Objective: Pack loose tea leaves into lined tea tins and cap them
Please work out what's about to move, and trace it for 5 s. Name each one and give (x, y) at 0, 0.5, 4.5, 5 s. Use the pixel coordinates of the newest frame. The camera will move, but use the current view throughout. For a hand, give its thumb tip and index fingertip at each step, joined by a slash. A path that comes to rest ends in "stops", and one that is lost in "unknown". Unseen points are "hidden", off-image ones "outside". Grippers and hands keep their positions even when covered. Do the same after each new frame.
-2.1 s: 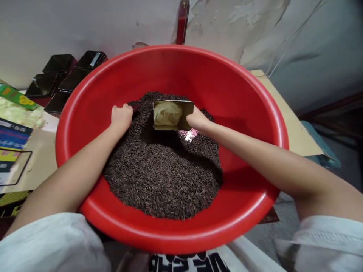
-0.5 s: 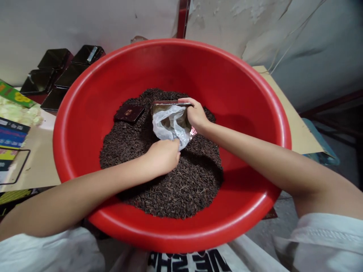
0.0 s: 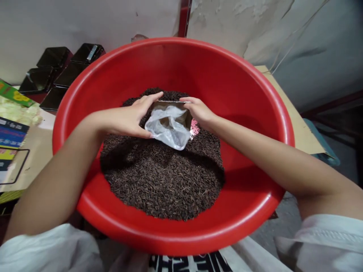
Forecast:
dark red rectangular tea tin: (169, 117) (172, 114) (170, 109) (173, 110)
translucent plastic liner bag: (168, 128) (175, 120) (180, 106) (185, 109)
left hand: (154, 131)/(163, 89) (164, 127)/(166, 102) (160, 123)/(156, 97) (163, 124)/(164, 97)
right hand: (183, 107)/(176, 102) (181, 103)/(184, 97) unknown

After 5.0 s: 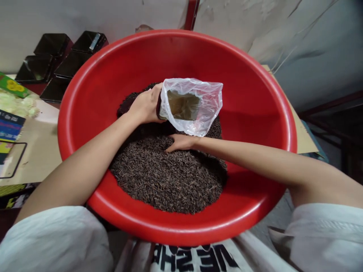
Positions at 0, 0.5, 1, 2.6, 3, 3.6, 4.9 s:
dark red rectangular tea tin: (179, 106) (178, 107) (171, 108) (173, 102) (175, 106) (165, 105) (176, 108)
translucent plastic liner bag: (191, 105) (190, 107) (178, 103) (181, 97) (184, 104) (174, 96) (186, 107)
handful of dark tea leaves: hidden hidden (195, 114) hidden (190, 152) (190, 108) hidden
left hand: (168, 120)/(170, 92) (165, 118)/(166, 96) (166, 117)/(167, 94) (162, 115)/(163, 91) (161, 114)/(163, 93) (163, 115)/(166, 95) (165, 117)/(169, 89)

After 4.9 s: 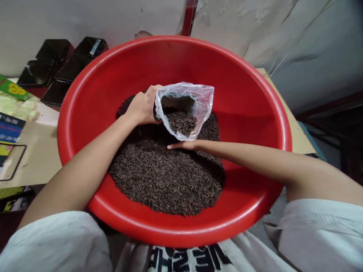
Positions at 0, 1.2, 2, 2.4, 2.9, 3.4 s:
handful of dark tea leaves: hidden (198, 122) hidden hidden hidden (166, 160)
right hand: (165, 148)/(164, 135) (179, 129)/(173, 127) (151, 190)/(150, 143) (141, 145)/(138, 123) (148, 167)/(142, 154) (164, 184)/(158, 169)

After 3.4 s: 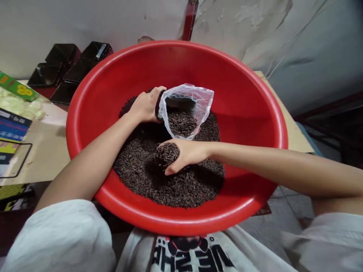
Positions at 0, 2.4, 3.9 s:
dark red rectangular tea tin: (176, 110) (167, 89) hidden
translucent plastic liner bag: (186, 110) (165, 72) hidden
handful of dark tea leaves: (168, 154) (176, 142) hidden
left hand: (164, 120)/(166, 90) (164, 109)/(151, 85) unknown
right hand: (166, 176)/(160, 163) (165, 143)/(165, 140) (187, 91)/(187, 93)

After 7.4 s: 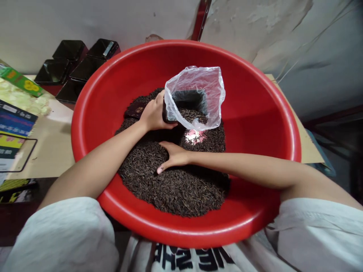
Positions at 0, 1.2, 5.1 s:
translucent plastic liner bag: (195, 97) (194, 99) (188, 88)
left hand: (174, 126)/(175, 94) (176, 125)/(171, 94) (149, 135)/(133, 131)
right hand: (155, 174)/(154, 146) (178, 165)/(170, 153) (184, 129)/(184, 105)

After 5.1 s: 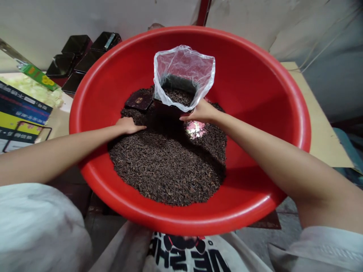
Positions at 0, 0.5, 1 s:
dark red rectangular tea tin: (176, 97) (173, 101) (169, 105)
translucent plastic liner bag: (184, 78) (176, 88) (168, 98)
left hand: (147, 127)/(132, 123) (165, 152)/(163, 142) (170, 162)/(167, 150)

